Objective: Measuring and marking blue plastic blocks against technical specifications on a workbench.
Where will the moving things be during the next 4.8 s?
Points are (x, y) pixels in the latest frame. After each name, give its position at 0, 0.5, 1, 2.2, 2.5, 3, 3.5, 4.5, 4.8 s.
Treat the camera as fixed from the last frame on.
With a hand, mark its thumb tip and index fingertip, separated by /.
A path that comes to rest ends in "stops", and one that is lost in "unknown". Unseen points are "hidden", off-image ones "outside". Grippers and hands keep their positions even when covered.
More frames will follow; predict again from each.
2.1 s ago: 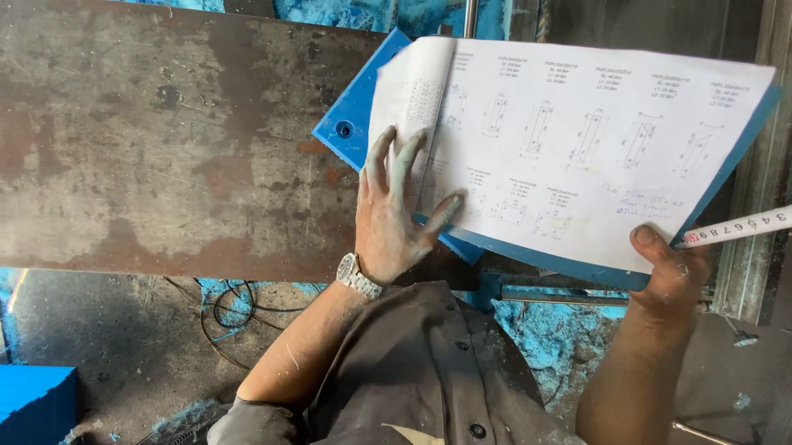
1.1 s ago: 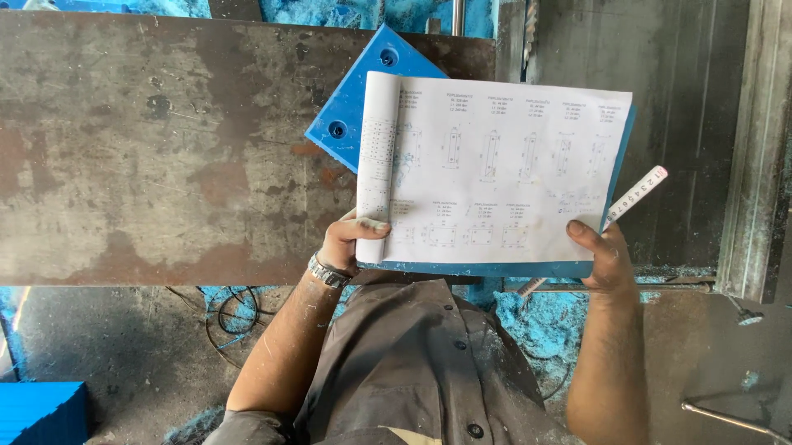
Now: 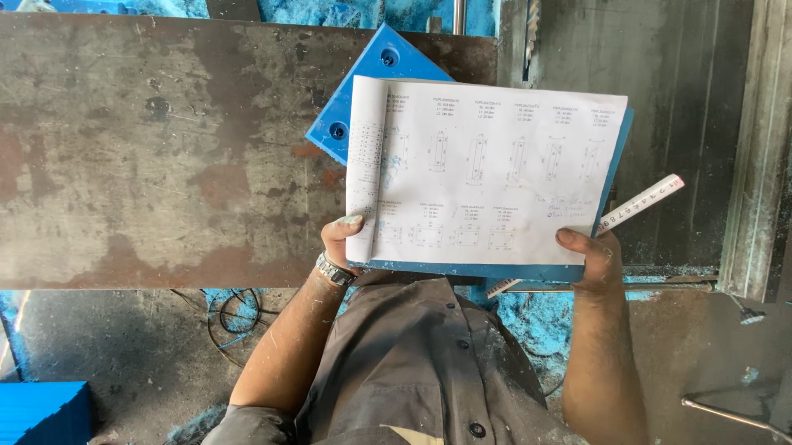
technical drawings on blue clipboard: (486, 180) (490, 177) (483, 179) (601, 182) (664, 190) (621, 194) (608, 189) stops
blue plastic plate with four holes: (371, 72) (371, 72) (371, 72) (371, 72) (371, 72) (371, 72) (371, 72) (492, 134) (509, 134)
white measuring tape strip: (594, 231) (595, 229) (585, 234) (654, 264) (696, 268) (670, 252) (667, 224) (514, 249) (512, 231)
left hand: (357, 223)/(390, 195) (360, 216)/(393, 192) (347, 212)/(386, 192) (430, 211)/(441, 209) (419, 229)/(422, 231) (408, 254)/(406, 255) (429, 247)/(424, 248) (472, 238)/(464, 227) (488, 257)/(491, 238)
right hand: (565, 238)/(554, 194) (567, 235)/(558, 196) (562, 237)/(550, 188) (644, 252)/(647, 207) (692, 252)/(691, 213) (660, 236)/(652, 221) (642, 232)/(654, 231) (515, 257)/(515, 260) (511, 244)/(511, 245)

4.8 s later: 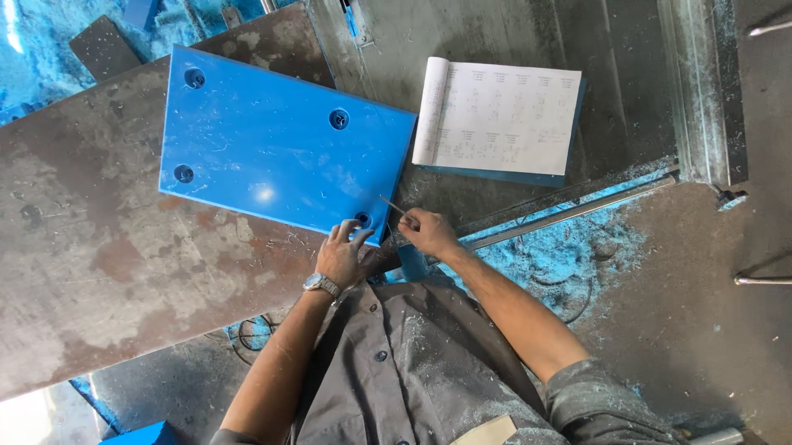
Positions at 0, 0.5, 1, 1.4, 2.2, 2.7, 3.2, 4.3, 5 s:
blue plastic plate with four holes: (283, 145) (278, 147) (233, 188) (237, 190) (230, 196) (222, 239) (198, 247) (278, 214) (274, 217)
white measuring tape strip: (400, 211) (407, 207) (420, 210) (412, 209) (418, 222) (354, 201) (270, 185) (385, 206) (381, 203)
left hand: (371, 253)/(369, 231) (367, 251)/(361, 239) (282, 280)/(276, 280) (329, 211)/(305, 197) (350, 213)/(304, 198) (274, 336)/(260, 305) (248, 312)/(218, 314) (256, 295)/(248, 285) (254, 303)/(248, 286)
right hand: (399, 227)/(406, 224) (407, 224)/(413, 222) (413, 227)/(419, 224) (404, 230)/(411, 224) (409, 237)/(416, 232) (356, 216)/(363, 208) (272, 208)/(283, 186) (380, 233)/(404, 225) (376, 231)/(402, 217)

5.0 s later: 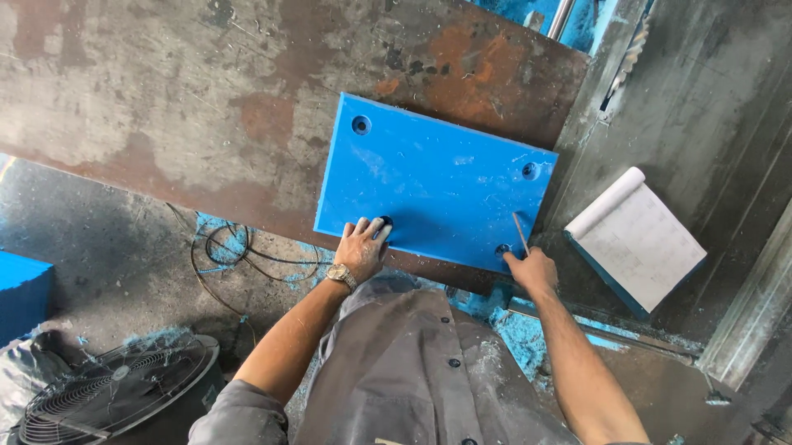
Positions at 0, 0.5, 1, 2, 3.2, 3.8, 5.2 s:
white measuring tape strip: (522, 237) (525, 237) (526, 235) (531, 246) (481, 290) (446, 309) (493, 339)
left hand: (385, 246)/(389, 227) (381, 229)/(385, 224) (387, 243)/(388, 230) (389, 257)/(383, 243) (422, 310)/(411, 292) (400, 286)/(400, 289) (432, 317)/(429, 309)
right hand: (506, 256)/(527, 258) (506, 255)/(527, 255) (505, 252)/(529, 253) (505, 256)/(527, 261) (481, 296)/(482, 295) (456, 319)/(455, 313) (441, 324)/(445, 319)

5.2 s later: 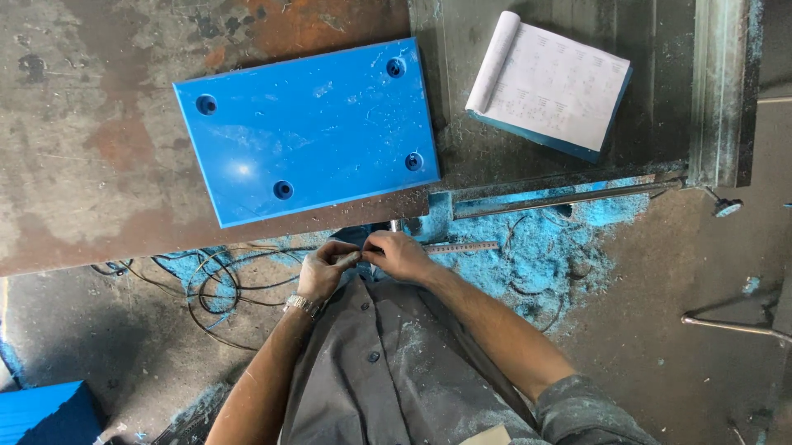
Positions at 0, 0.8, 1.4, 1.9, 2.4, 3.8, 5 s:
white measuring tape strip: (427, 250) (416, 242) (273, 233) (242, 222) (250, 231) (258, 223) (259, 222)
left hand: (356, 256)/(354, 252) (339, 242)/(337, 241) (213, 240)/(213, 238) (201, 227)/(209, 231) (195, 238)/(197, 237) (210, 232)/(211, 231) (213, 231)/(213, 230)
right hand: (361, 258)/(368, 253) (374, 246)/(375, 240) (315, 227)/(316, 219) (283, 218)/(285, 213) (302, 226)/(315, 218) (320, 210)/(328, 208) (319, 209)/(326, 209)

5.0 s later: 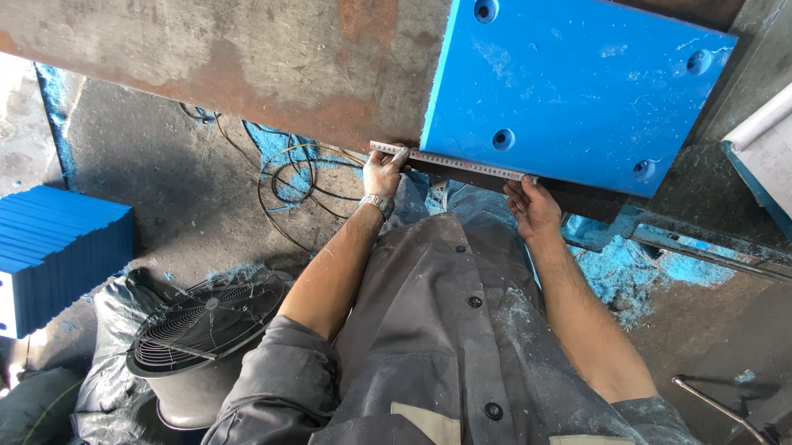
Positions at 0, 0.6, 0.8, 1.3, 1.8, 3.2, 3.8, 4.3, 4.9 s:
white measuring tape strip: (453, 162) (453, 163) (453, 162) (453, 163) (453, 163) (451, 165) (425, 113) (425, 98) (428, 96)
left hand: (404, 150)/(401, 149) (406, 151)/(402, 148) (405, 151)/(402, 148) (406, 151)/(403, 149) (406, 152)/(401, 149) (395, 160)/(392, 156) (398, 180)/(393, 177) (406, 167)/(404, 163) (413, 168)/(413, 165)
right hand: (525, 178)/(524, 178) (526, 178)/(524, 178) (526, 178)/(524, 179) (526, 179)/(525, 179) (525, 180)/(523, 180) (534, 171)/(530, 171) (458, 37)/(458, 27) (449, 25)/(444, 18) (447, 23)/(443, 16)

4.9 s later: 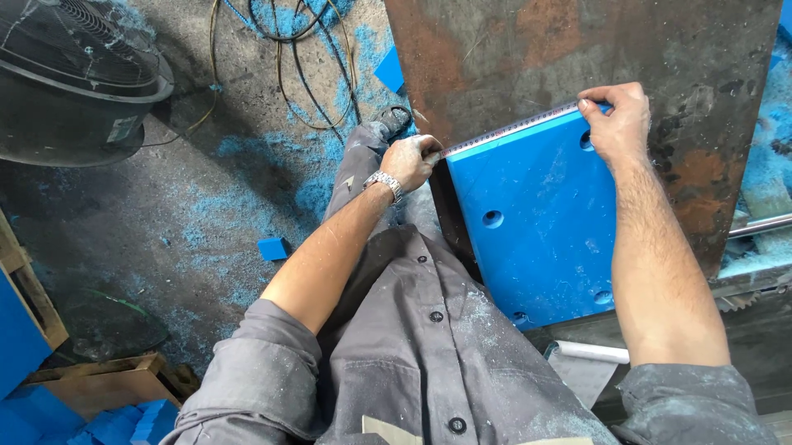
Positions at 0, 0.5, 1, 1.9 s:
white measuring tape strip: (511, 127) (513, 125) (513, 129) (502, 78)
left hand: (439, 156)/(439, 152) (439, 156)/(442, 150) (441, 156)/(442, 151) (438, 119)/(430, 96)
right hand: (581, 105)/(584, 97) (583, 105)/(584, 99) (586, 105)/(585, 101) (610, 140)/(636, 126)

